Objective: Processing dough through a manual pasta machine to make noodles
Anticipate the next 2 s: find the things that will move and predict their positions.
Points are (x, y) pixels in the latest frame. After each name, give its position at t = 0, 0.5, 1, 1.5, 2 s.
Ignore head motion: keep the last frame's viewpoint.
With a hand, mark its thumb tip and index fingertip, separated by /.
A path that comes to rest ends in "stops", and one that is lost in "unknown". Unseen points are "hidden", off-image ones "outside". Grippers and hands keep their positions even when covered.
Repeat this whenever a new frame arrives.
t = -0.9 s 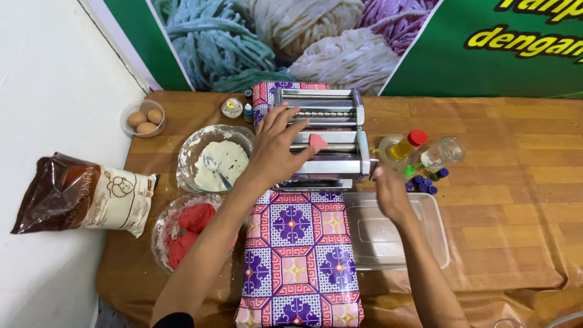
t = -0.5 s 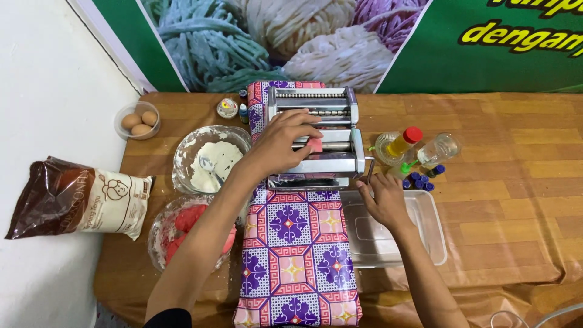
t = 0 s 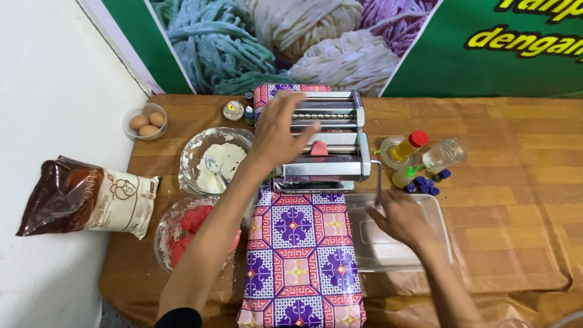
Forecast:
pasta machine crank handle: (379, 182) (397, 134) (379, 146) (403, 144) (377, 169)
left hand: (317, 128)/(306, 98) (292, 104)/(279, 86) stops
right hand: (368, 211)/(378, 205) (415, 109)/(412, 105) (369, 130)/(379, 131) (426, 128)/(426, 123) (371, 183)/(380, 182)

